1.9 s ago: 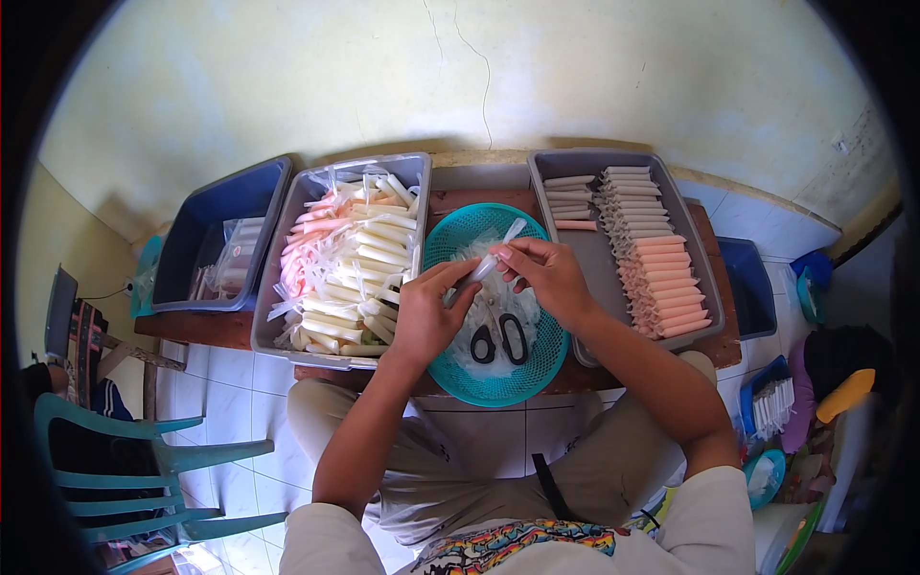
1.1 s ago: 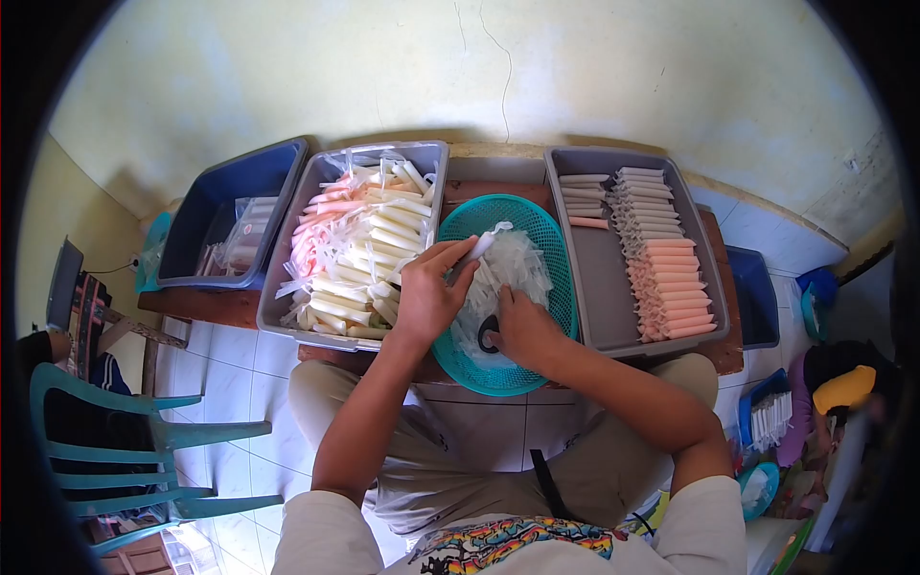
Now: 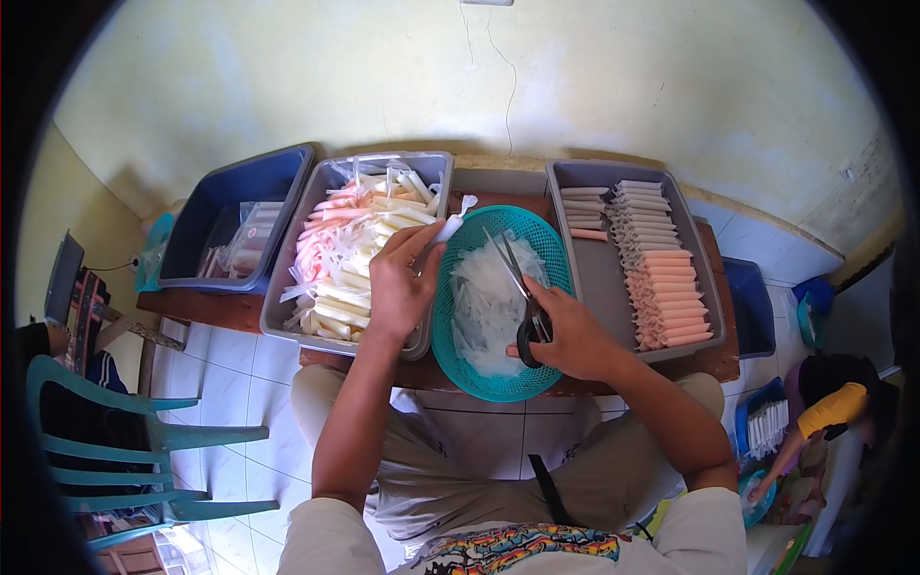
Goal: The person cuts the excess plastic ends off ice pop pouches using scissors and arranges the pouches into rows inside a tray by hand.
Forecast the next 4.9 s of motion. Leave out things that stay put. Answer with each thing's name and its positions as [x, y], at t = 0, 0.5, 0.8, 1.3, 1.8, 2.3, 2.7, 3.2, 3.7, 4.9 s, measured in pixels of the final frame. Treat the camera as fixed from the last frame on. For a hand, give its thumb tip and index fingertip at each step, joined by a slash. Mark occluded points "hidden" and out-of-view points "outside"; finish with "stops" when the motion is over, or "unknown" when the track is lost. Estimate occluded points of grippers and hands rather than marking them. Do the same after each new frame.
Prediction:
black-handled scissors: [525, 298] [528, 303] [522, 300] [520, 312] [519, 320] [520, 302] [508, 302] [499, 311] [497, 312] [541, 329]
white ice pop pouch: [438, 240] [468, 261] [469, 268] [463, 271] [466, 275] [466, 267] [468, 265] [467, 268] [475, 266] [637, 229]
left hand: [438, 248]/[440, 219] [467, 271]/[474, 245] [469, 279]/[478, 253] [463, 280]/[474, 256] [465, 283]/[474, 263] [463, 276]/[471, 253] [467, 274]/[476, 246] [469, 279]/[478, 238] [475, 280]/[481, 234] [624, 229]/[621, 214]
right hand: [511, 357]/[533, 281] [508, 361]/[523, 277] [502, 355]/[521, 270] [498, 356]/[515, 280] [497, 350]/[511, 290] [496, 339]/[521, 275] [488, 339]/[513, 275] [501, 337]/[505, 283] [495, 346]/[508, 287] [656, 243]/[659, 230]

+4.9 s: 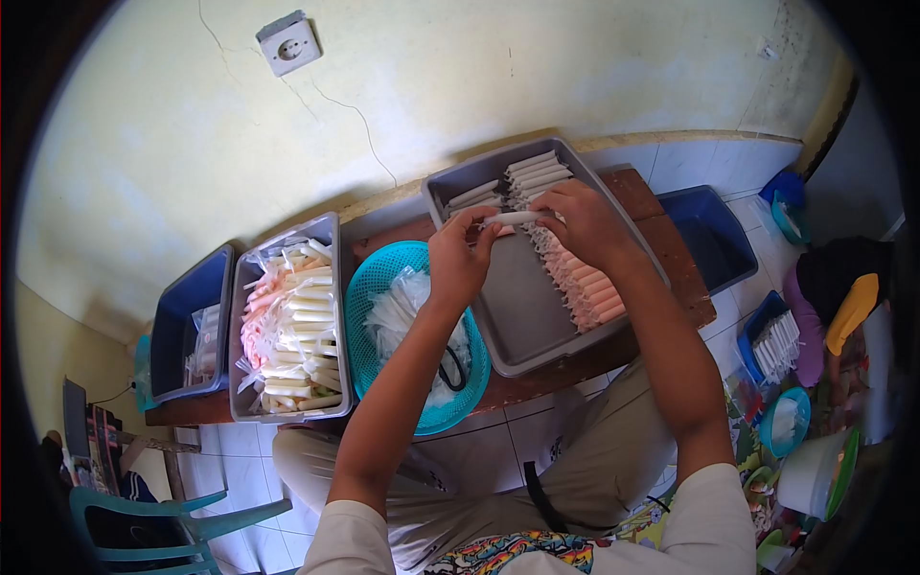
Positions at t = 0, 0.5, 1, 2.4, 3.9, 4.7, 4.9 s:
white ice pop pouch: [513, 217] [540, 180] [542, 182] [541, 184] hidden hidden hidden
left hand: [497, 224]/[490, 210] [522, 192]/[521, 181] [522, 194]/[522, 186] [513, 203]/[526, 183] [462, 208]/[463, 212] [468, 198]/[462, 189] [461, 202]/[459, 188]
right hand: [541, 222]/[540, 208] [563, 175]/[559, 175] [566, 174]/[561, 178] [562, 178]/[561, 182] [496, 199]/[498, 200] stops

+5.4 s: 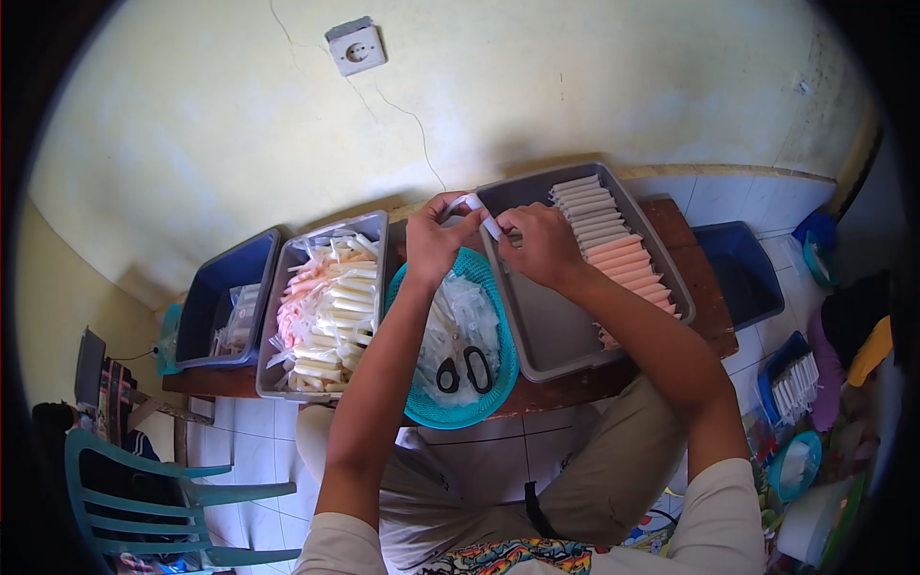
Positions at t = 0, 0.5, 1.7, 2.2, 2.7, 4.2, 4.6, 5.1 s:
black-handled scissors: [459, 352] [459, 352] [459, 352] [459, 352] [459, 352] [450, 350] [455, 338] [441, 333]
white ice pop pouch: [484, 217] [450, 257] [429, 310] [416, 315] [410, 313] [402, 310] [385, 309] [361, 300]
left hand: [483, 213]/[472, 202] [451, 257]/[446, 242] [432, 323]/[429, 297] [417, 330]/[415, 303] [412, 328]/[408, 301] [403, 323]/[397, 301] [386, 319]/[379, 296] [360, 312]/[355, 293]
right hand: [504, 237]/[504, 229] [458, 285]/[460, 274] [447, 271]/[451, 279] [453, 266]/[449, 268] [457, 257]/[448, 261] [449, 375]/[460, 324] [463, 373]/[461, 321] [436, 382]/[437, 312]

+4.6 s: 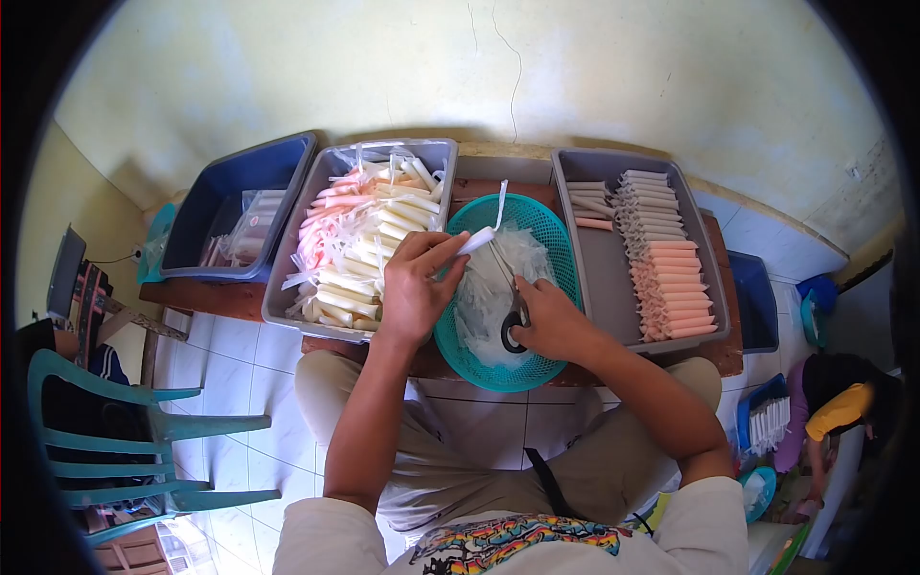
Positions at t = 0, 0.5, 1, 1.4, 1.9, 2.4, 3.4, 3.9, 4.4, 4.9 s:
black-handled scissors: [513, 295] [523, 287] [519, 285] [517, 284] [518, 290] [520, 284] [497, 295] [501, 303] [607, 308] [607, 308]
white ice pop pouch: [466, 247] [432, 231] [459, 243] [462, 247] [459, 248] [458, 240] [464, 235] [482, 242] [516, 257] [581, 252]
left hand: [463, 259]/[466, 232] [428, 244]/[430, 221] [449, 253]/[458, 233] [454, 259]/[464, 238] [450, 257]/[461, 238] [452, 253]/[455, 229] [466, 252]/[459, 213] [483, 258]/[476, 230] [519, 272]/[506, 247] [565, 254]/[563, 232]
right hand: [517, 334]/[522, 278] [511, 341]/[522, 265] [507, 335]/[516, 261] [506, 332]/[515, 263] [506, 337]/[514, 270] [501, 321]/[521, 263] [498, 330]/[507, 277] [503, 333]/[512, 274] [526, 283]/[538, 268] [597, 272]/[600, 256]

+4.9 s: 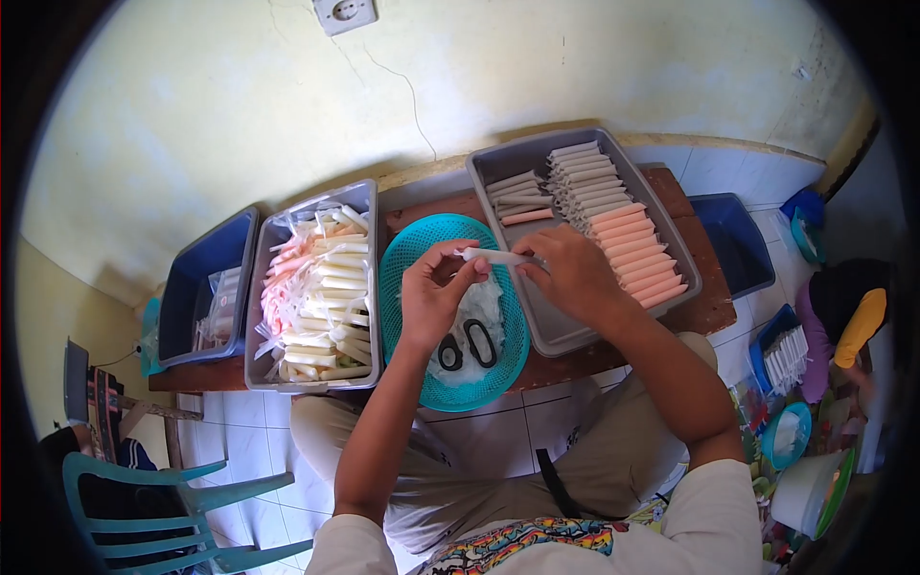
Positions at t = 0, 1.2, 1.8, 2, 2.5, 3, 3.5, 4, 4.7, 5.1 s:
white ice pop pouch: [497, 257] [593, 179] [590, 183] [591, 183] [591, 182] [580, 177] hidden hidden hidden hidden
white ice pop pouch: hidden hidden hidden hidden hidden hidden hidden [534, 196] [546, 190] [512, 188]
left hand: [481, 264]/[475, 243] [573, 190]/[573, 179] [575, 200]/[575, 185] [576, 203]/[575, 187] [565, 209]/[577, 184] [541, 195]/[545, 180] [512, 196]/[514, 196] [519, 205]/[517, 203] [534, 196]/[534, 183] [503, 175]/[489, 149]
right hand: [522, 272]/[521, 255] [620, 172]/[615, 172] [608, 179]/[614, 178] [607, 179]/[613, 177] [606, 182]/[611, 176] [593, 180]/[595, 168] [543, 188]/[541, 188] [540, 197]/[544, 200] [568, 187]/[564, 181] [530, 214]/[526, 205]

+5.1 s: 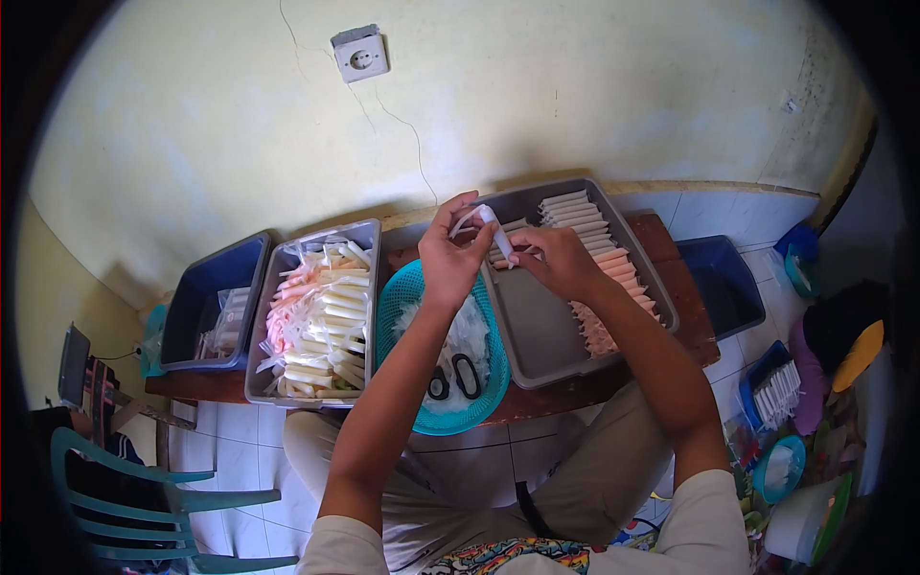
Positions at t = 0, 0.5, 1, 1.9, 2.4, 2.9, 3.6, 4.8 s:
black-handled scissors: [450, 364] [450, 364] [450, 364] [450, 364] [450, 364] [450, 364] [440, 354] [428, 339]
white ice pop pouch: [497, 234] [442, 261] [421, 303] [408, 316] [401, 319] [392, 312] [391, 312] [376, 312]
left hand: [489, 222]/[479, 199] [444, 270]/[439, 250] [428, 312]/[425, 287] [408, 328]/[410, 299] [402, 331]/[404, 303] [395, 324]/[393, 296] [393, 325]/[391, 298] [372, 321]/[377, 297]
right hand: [513, 258]/[511, 250] [465, 275]/[460, 261] [439, 276]/[435, 274] [447, 272]/[449, 273] [442, 276]/[441, 276] [435, 357]/[435, 325] [444, 381]/[450, 327] [423, 386]/[421, 314]

